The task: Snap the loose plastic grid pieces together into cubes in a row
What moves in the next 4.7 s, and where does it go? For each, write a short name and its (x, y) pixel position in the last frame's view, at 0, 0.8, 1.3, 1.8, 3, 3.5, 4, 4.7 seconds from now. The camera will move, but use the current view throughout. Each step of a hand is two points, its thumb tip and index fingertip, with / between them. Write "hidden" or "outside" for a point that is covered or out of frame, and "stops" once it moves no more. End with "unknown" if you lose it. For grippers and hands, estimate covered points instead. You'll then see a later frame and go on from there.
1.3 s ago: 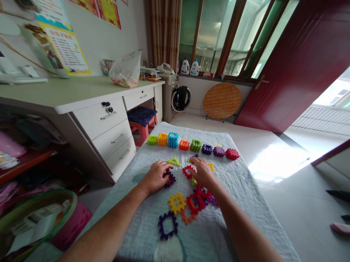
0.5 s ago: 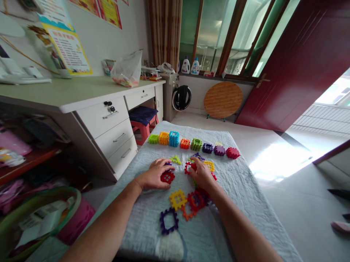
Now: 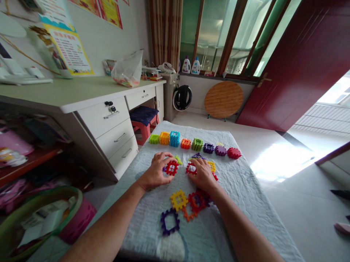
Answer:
red square window piece: (172, 168) (182, 169) (188, 168) (186, 173) (225, 151) (238, 150) (236, 150) (234, 150)
red square grid piece: (191, 168) (184, 169) (189, 169) (187, 174) (224, 153) (237, 151) (236, 151) (234, 152)
left hand: (172, 176)/(177, 162) (180, 171)/(183, 161) (173, 166)/(176, 156) (162, 164)/(166, 158) (164, 167)/(167, 160) stops
right hand: (190, 174)/(189, 162) (182, 177)/(180, 162) (185, 176)/(184, 161) (184, 179)/(185, 168) (224, 157)/(221, 148) (239, 154)/(234, 147) (238, 155)/(232, 148) (233, 155)/(233, 145)

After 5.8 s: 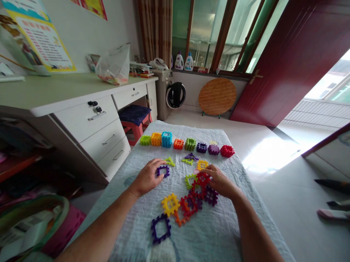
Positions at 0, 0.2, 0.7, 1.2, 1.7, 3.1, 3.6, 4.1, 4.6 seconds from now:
red square window piece: (203, 178) (201, 176) (203, 174) (203, 180) (204, 176) (204, 174) (204, 175) (205, 175) (234, 149)
red square frame piece: (198, 189) (198, 189) (198, 189) (198, 189) (202, 177) (203, 175) (204, 176) (204, 176) (233, 151)
right hand: (211, 181)/(198, 173) (208, 179)/(199, 174) (210, 170)/(205, 172) (199, 194)/(198, 180) (204, 179)/(200, 180) (202, 179)/(204, 171) (204, 181)/(204, 172) (205, 181)/(204, 173) (234, 156)/(233, 148)

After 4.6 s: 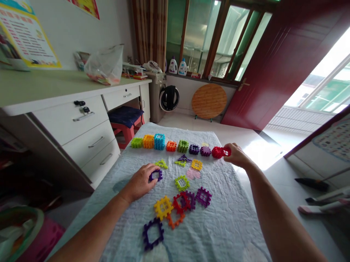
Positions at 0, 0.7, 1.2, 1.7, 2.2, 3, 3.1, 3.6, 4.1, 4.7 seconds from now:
red square window piece: (225, 151) (220, 148) stops
red square frame piece: (224, 153) (219, 150) stops
red square frame piece: (182, 203) (182, 203) (182, 203) (182, 203) (182, 203) (186, 182) (189, 177) (189, 170) (194, 171) (212, 163)
right hand: (225, 158)/(224, 150) (223, 154)/(217, 145) (221, 155)/(217, 145) (222, 151)/(219, 141) (192, 187)/(187, 184) (186, 190)/(184, 179) (188, 185)/(187, 177) (189, 175)/(189, 174) (193, 175)/(194, 166) (211, 168)/(209, 158)

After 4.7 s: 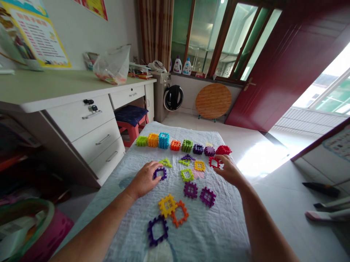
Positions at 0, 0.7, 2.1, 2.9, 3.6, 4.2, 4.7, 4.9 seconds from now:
red square frame piece: (216, 163) (228, 147) (225, 150) stops
dark purple square frame piece: (158, 231) (158, 231) (158, 231) (161, 229) (150, 206) (159, 172) (165, 170) (165, 170)
yellow square window piece: (168, 206) (168, 206) (168, 206) (170, 207) (161, 195) stops
left hand: (159, 176)/(164, 168) (162, 180)/(165, 169) (162, 180)/(164, 166) (168, 248)/(179, 204) (153, 210)/(157, 188) (154, 180)/(163, 163) (162, 178)/(165, 164) (165, 180)/(168, 166)
right hand: (215, 168)/(213, 158) (231, 152)/(225, 145) (199, 172)/(196, 171) (197, 172)/(196, 172) stops

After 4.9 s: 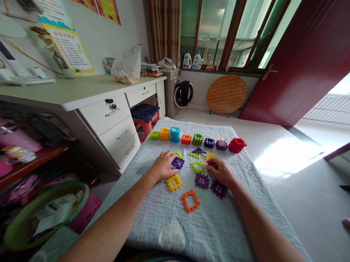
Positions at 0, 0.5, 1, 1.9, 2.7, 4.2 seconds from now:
dark purple square frame piece: (177, 164) (173, 167) (173, 167) (172, 166) (185, 168) (184, 167)
dark purple square frame piece: (177, 162) (172, 153) (172, 164) (172, 165) (185, 166) (184, 166)
left hand: (177, 170)/(179, 158) (174, 153)/(174, 148) (175, 164)/(174, 157) (175, 173)/(175, 161) (185, 174)/(187, 162) (174, 161)/(180, 154)
right hand: (207, 165)/(206, 164) (208, 166)/(206, 165) (207, 165)/(206, 165) (207, 166)/(206, 165) (188, 174)/(183, 159) (187, 173)/(185, 161)

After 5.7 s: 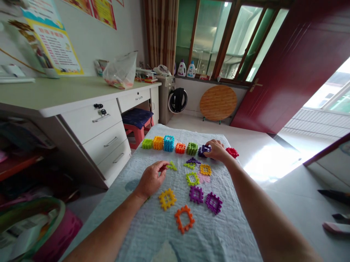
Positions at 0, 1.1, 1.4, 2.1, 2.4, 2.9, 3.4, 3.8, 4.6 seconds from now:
dark purple triangle piece: (193, 161) (193, 161) (192, 160) (205, 145) (204, 145) (205, 148) stops
left hand: (164, 171)/(170, 165) (163, 171)/(168, 165) (163, 171)/(168, 165) (163, 170)/(168, 165) (163, 170)/(168, 164) (163, 170)/(168, 165) (165, 172)/(170, 166) (166, 173)/(171, 168) (184, 189)/(192, 176)
right hand: (205, 153)/(205, 146) (199, 162)/(199, 165) (199, 163)/(199, 164) (210, 149)/(210, 150) (209, 149)/(209, 151) (210, 151)/(211, 154) (200, 178)/(197, 176) (199, 180)/(191, 176) (201, 170)/(199, 164)

